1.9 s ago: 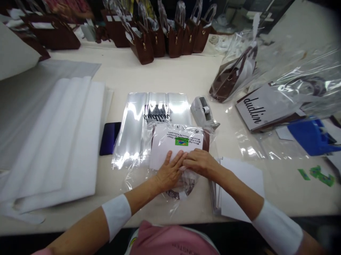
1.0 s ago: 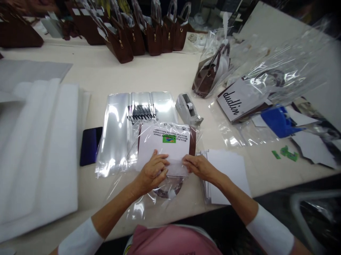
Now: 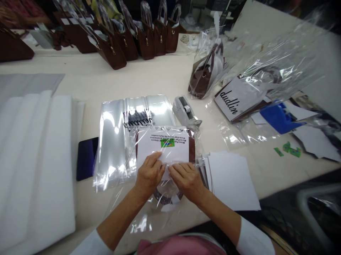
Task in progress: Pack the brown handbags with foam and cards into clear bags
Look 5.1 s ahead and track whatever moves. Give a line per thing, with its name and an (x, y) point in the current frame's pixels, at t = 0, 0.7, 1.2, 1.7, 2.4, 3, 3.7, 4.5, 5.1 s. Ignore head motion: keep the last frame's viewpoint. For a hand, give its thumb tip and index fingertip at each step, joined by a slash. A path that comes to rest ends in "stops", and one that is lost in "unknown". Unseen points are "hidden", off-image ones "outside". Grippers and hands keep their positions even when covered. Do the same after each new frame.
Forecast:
left hand: (163, 165)/(163, 168) (158, 157)/(157, 140) (157, 156)/(156, 140) (155, 157)/(155, 140) (157, 158)/(156, 140) (157, 161)/(155, 142) (158, 169)/(155, 143) (159, 167)/(156, 141) (150, 163)/(149, 139)
right hand: (174, 175)/(169, 171) (210, 125)/(208, 126) (200, 112)/(199, 113) (199, 117)/(201, 121) (213, 123)/(216, 129) (156, 176)/(160, 175) (162, 163)/(165, 160) (172, 145)/(175, 138) (160, 181)/(153, 168)

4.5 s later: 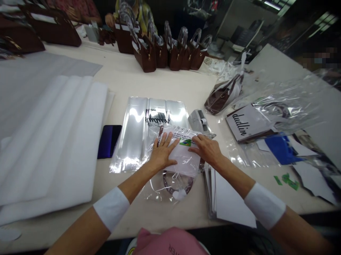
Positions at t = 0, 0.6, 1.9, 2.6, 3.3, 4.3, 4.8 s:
brown handbag with white card in clear plastic bag: (180, 154) (182, 155) (182, 154) (184, 149) (186, 144) (188, 144) (189, 143)
left hand: (175, 163)/(179, 139) (171, 156)/(174, 136) (127, 174)/(133, 167) (171, 159)/(170, 160) (178, 146)/(176, 147) (184, 138)/(183, 138) (186, 137)/(183, 137)
right hand: (192, 146)/(196, 140) (176, 174)/(172, 161) (163, 174)/(159, 163) (173, 168)/(165, 158) (185, 150)/(188, 147) (225, 134)/(223, 137) (215, 126)/(216, 130)

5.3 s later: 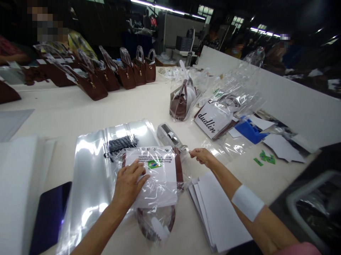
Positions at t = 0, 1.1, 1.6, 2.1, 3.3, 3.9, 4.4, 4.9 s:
brown handbag with white card in clear plastic bag: (153, 179) (147, 185) (150, 184) (152, 182) (150, 180) (135, 247) outside outside
left hand: (147, 174)/(145, 174) (145, 180)/(141, 178) (149, 182)/(143, 176) (149, 182)/(144, 176) (120, 214)/(127, 207) (50, 243)/(66, 213) unknown
right hand: (189, 150)/(193, 155) (149, 182)/(156, 181) (156, 175)/(156, 170) (161, 170)/(165, 157) (196, 184)/(193, 171) outside outside outside

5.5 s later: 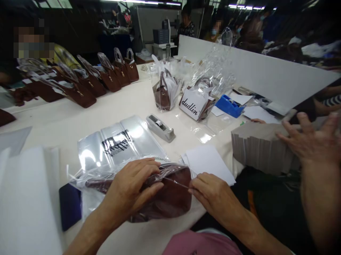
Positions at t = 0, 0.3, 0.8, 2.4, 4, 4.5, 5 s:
brown handbag with white card in clear plastic bag: (149, 193) (152, 188) (149, 188) (152, 185) hidden (141, 200) (146, 188)
left hand: (159, 184)/(159, 175) (154, 182)/(159, 170) (157, 186)/(155, 182) (162, 171)/(155, 175) unknown
right hand: (193, 193)/(195, 194) (202, 195)/(200, 202) (178, 194)/(174, 192) (181, 179)/(180, 181) (160, 225)/(156, 203) (159, 179)/(161, 175) (167, 180)/(172, 178)

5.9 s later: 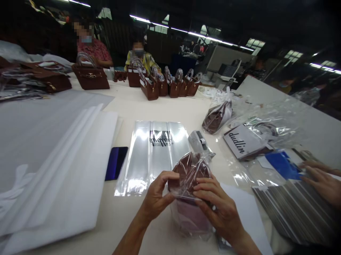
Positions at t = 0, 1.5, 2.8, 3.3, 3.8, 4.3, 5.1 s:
brown handbag with white card in clear plastic bag: (192, 191) (224, 195) (224, 199) (230, 207) (227, 208) (227, 208) (218, 206)
left hand: (176, 192)/(179, 183) (204, 203)/(201, 207) (205, 205)/(202, 184) (209, 203)/(201, 177) (193, 189)/(191, 176) (189, 207)/(199, 194) (196, 230)/(207, 215)
right hand: (198, 201)/(195, 197) (219, 231)/(220, 217) (220, 214)/(221, 223) outside (220, 232)/(219, 231) outside outside/(261, 244)

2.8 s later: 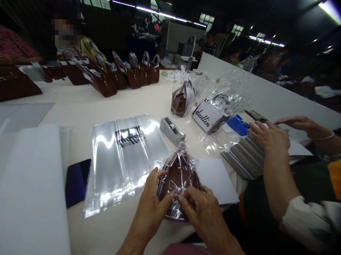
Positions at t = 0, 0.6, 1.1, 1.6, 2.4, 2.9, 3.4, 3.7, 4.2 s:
brown handbag with white card in clear plastic bag: (180, 184) (183, 190) (181, 193) (181, 193) (180, 191) (173, 183) (154, 190) (143, 188) (135, 179)
left hand: (171, 193)/(166, 175) (172, 191)/(164, 168) (154, 185)/(154, 171) (146, 209)/(161, 186) (165, 221)/(172, 204) (159, 208)/(159, 188) (128, 186)/(123, 176) (119, 194)/(106, 185) (104, 182)/(106, 171)
right hand: (184, 196)/(186, 204) (197, 240)/(189, 234) (186, 212)/(186, 211) (182, 250)/(178, 253) (218, 235)/(209, 213) (194, 191)/(191, 166) (149, 169)/(152, 156) (124, 173)/(138, 160) (128, 152)/(137, 146)

